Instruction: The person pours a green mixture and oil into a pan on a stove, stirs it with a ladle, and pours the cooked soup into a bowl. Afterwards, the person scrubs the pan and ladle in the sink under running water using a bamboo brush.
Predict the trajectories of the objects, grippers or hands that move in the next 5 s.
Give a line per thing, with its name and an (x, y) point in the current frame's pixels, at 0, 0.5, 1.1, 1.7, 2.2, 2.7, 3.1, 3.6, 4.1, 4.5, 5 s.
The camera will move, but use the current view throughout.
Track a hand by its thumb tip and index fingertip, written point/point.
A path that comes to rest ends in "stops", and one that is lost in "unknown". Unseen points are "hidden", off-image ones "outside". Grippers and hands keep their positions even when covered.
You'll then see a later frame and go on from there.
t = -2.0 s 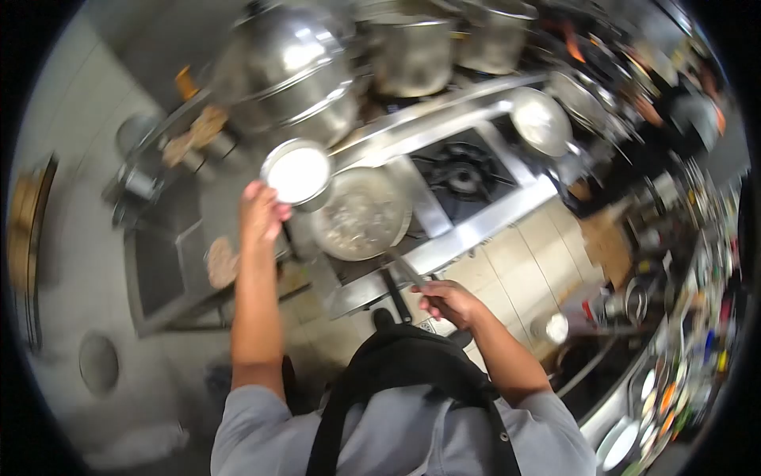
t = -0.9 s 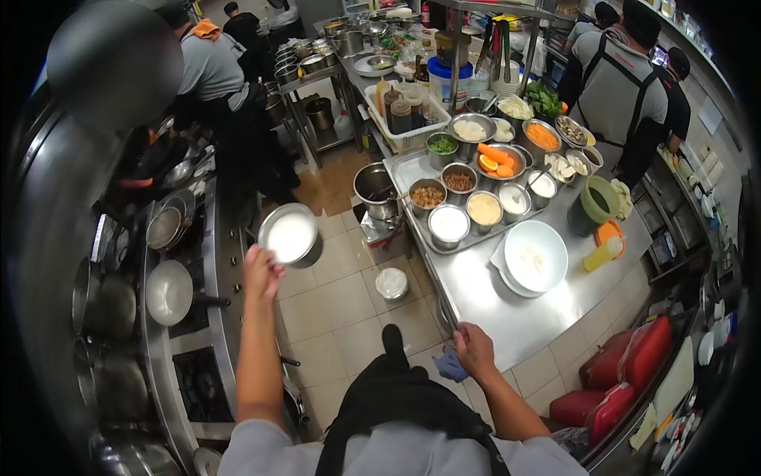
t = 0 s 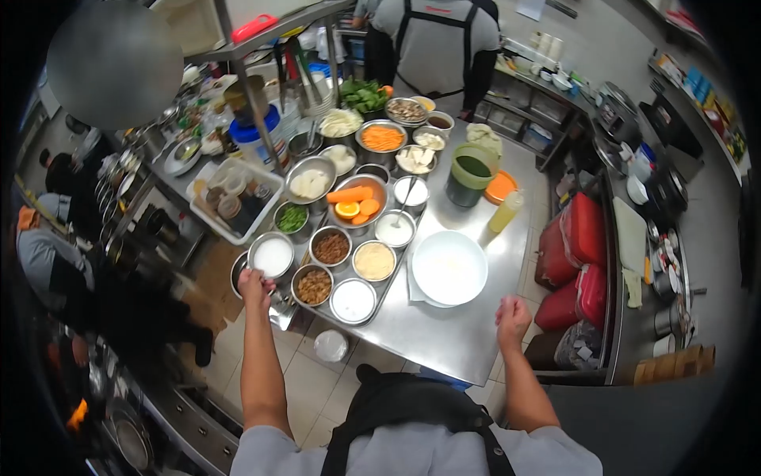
green plastic tub: (471, 175) (471, 175) (462, 168) (445, 183) outside hidden hidden hidden hidden hidden hidden
left hand: (260, 271)/(257, 270) (254, 285)/(257, 294) (334, 458)/(338, 460) outside unknown
right hand: (504, 299)/(498, 304) (485, 180)/(482, 194) (476, 168)/(472, 171) (499, 192)/(485, 199) outside unknown

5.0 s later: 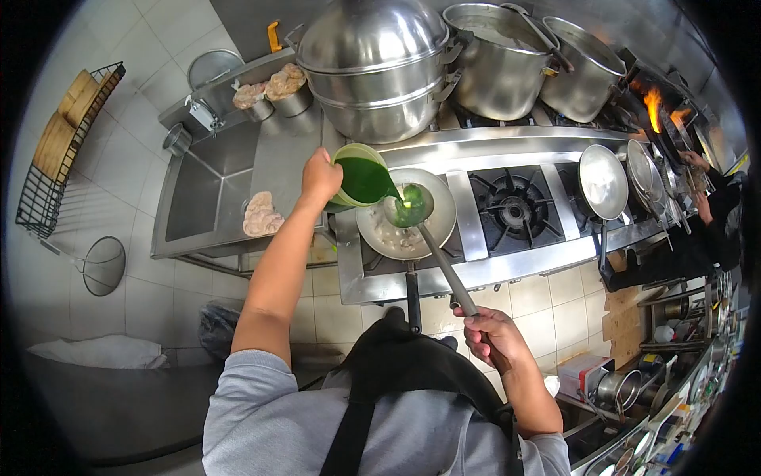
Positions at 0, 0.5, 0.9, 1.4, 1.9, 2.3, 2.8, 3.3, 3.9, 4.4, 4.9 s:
long-handled metal ladle: (441, 258) (443, 269) (440, 277) (432, 282) (443, 268) (420, 277) (432, 265) (421, 285) (445, 261) (426, 275) (444, 249)
green plastic tub: (357, 176) (350, 176) (345, 177) (347, 179) (327, 201) (307, 259) (310, 291) stops
left hand: (334, 166)/(327, 163) (324, 163)/(318, 160) (319, 165)/(312, 162) (321, 170)/(314, 168) (300, 212)/(290, 213) (284, 273)/(276, 273) (290, 305)/(283, 306) stops
right hand: (470, 321)/(459, 315) (470, 322)/(459, 316) (467, 325)/(456, 320) (465, 321)/(452, 317) (463, 320)/(466, 312) (460, 314)/(452, 309) (462, 317)/(462, 310) (468, 317)/(458, 312) (474, 314)/(479, 300) (468, 318)/(463, 313) (477, 296)/(481, 283)

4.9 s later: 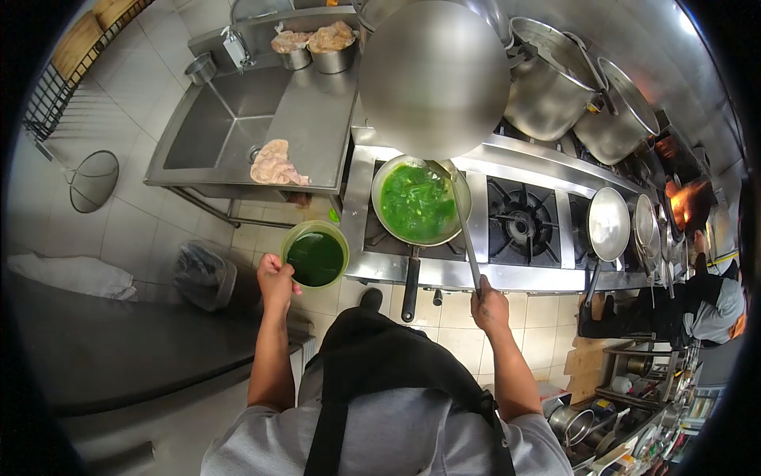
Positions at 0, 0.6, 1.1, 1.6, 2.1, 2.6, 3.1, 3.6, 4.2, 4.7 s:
long-handled metal ladle: (467, 240) (452, 247) (463, 252) (475, 265) (489, 291) (533, 317) (494, 308) (522, 358) hidden hidden
green plastic tub: (315, 253) (316, 254) (318, 252) (326, 259) (326, 276) (336, 294) (356, 253) (419, 252) (543, 459) outside
left hand: (289, 266)/(281, 264) (290, 268)/(280, 266) (291, 263)/(281, 261) (296, 271)/(286, 269) (295, 287)/(285, 285) (301, 303)/(292, 299) (310, 257)/(304, 250) (360, 236)/(367, 213) (538, 432)/(552, 424) outside
right hand: (475, 296)/(481, 284) (458, 308)/(456, 303) (467, 303)/(471, 292) (466, 312)/(463, 308) (473, 313)/(475, 306) (481, 318)/(482, 320) (452, 308)/(452, 309) (492, 313)/(464, 306) outside outside

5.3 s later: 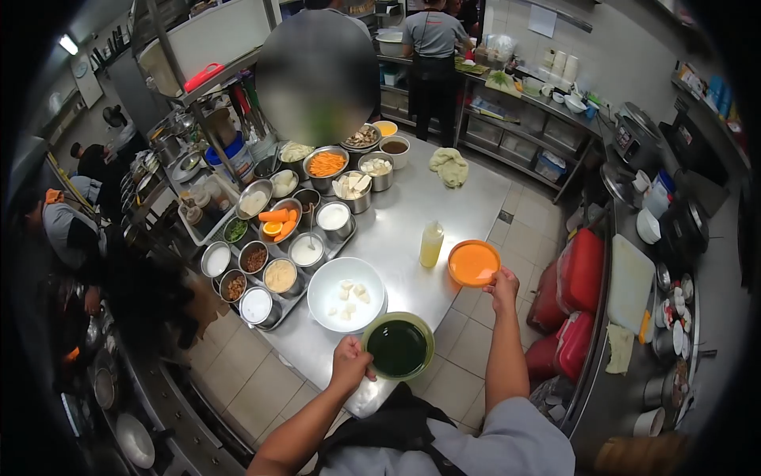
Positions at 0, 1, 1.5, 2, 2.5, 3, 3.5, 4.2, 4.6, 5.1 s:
green plastic tub: (397, 346) (419, 328) (470, 256) (440, 205) (406, 263) hidden hidden hidden hidden hidden
round orange lid: (473, 263) (421, 322) (478, 248) (443, 195) (411, 241) hidden hidden hidden hidden hidden
squeeze bottle of yellow oil: (432, 244) (432, 244) (432, 244) (430, 241) (372, 325) outside outside outside hidden hidden
left hand: (372, 356)/(362, 349) (400, 320)/(387, 322) (438, 256)/(419, 246) (442, 251)/(423, 237) (386, 348)/(361, 332) outside outside unknown
right hand: (493, 272)/(490, 269) (448, 322)/(450, 315) (500, 250)/(499, 248) (463, 201)/(463, 205) (364, 317)/(360, 308) outside unknown

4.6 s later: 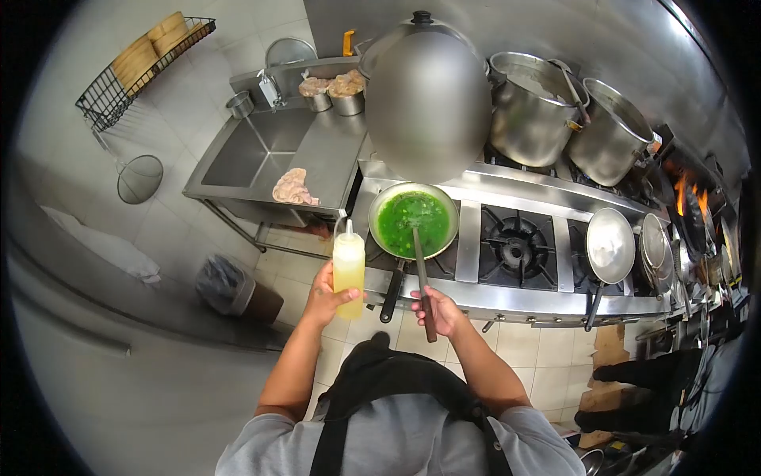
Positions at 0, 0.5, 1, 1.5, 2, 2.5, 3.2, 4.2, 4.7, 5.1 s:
long-handled metal ladle: (421, 268) (449, 257) (448, 259) (451, 262) (450, 260) (449, 266) (452, 265) (443, 267) (434, 266) (423, 270)
squeeze bottle of yellow oil: (348, 273) (325, 235) (354, 213) (375, 203) (365, 188) (378, 209) (367, 177) (363, 201) (368, 182) (375, 200)
left hand: (359, 290)/(352, 263) (326, 241)/(328, 223) (346, 231)/(344, 216) (366, 195)/(368, 194) (359, 180)/(360, 180) (369, 203)/(369, 201) (362, 171)/(363, 168) (355, 193)/(357, 192) (358, 176)/(361, 174) (364, 210)/(365, 193)
right hand: (424, 290)/(415, 296) (451, 304)/(453, 299) (444, 315)/(447, 310) (444, 318)/(448, 313) (445, 320)/(448, 316) (446, 319)/(450, 314) (449, 323)/(453, 315) (442, 324)/(447, 321) (428, 323)/(435, 321) (417, 321)/(428, 312)

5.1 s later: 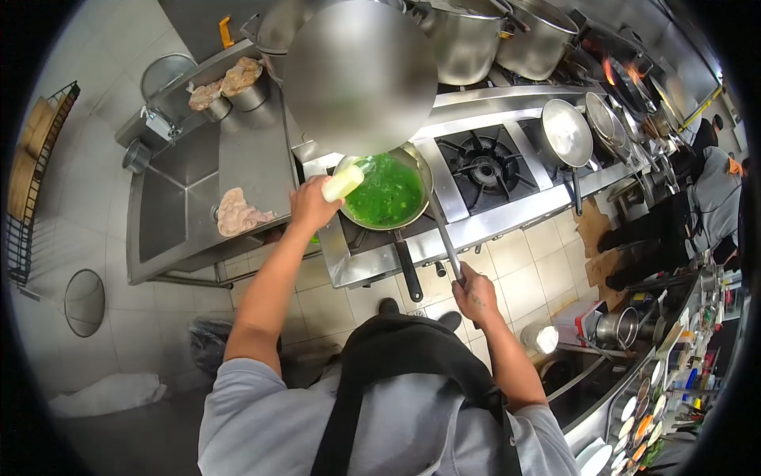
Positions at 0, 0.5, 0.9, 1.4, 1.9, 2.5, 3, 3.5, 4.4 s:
long-handled metal ladle: (444, 234) (421, 225) (456, 261) hidden hidden hidden hidden hidden hidden
squeeze bottle of yellow oil: (342, 183) (345, 182) (388, 229) (598, 414) (618, 444) outside outside outside hidden
left hand: (339, 200)/(330, 181) (354, 195)/(340, 177) (399, 246)/(384, 221) (581, 416)/(590, 384) (601, 443)/(608, 435) outside outside outside unknown
right hand: (457, 284)/(461, 271) (451, 268)/(450, 260) (478, 308)/(494, 282) (624, 416)/(628, 409) (623, 456)/(627, 452) outside outside outside unknown

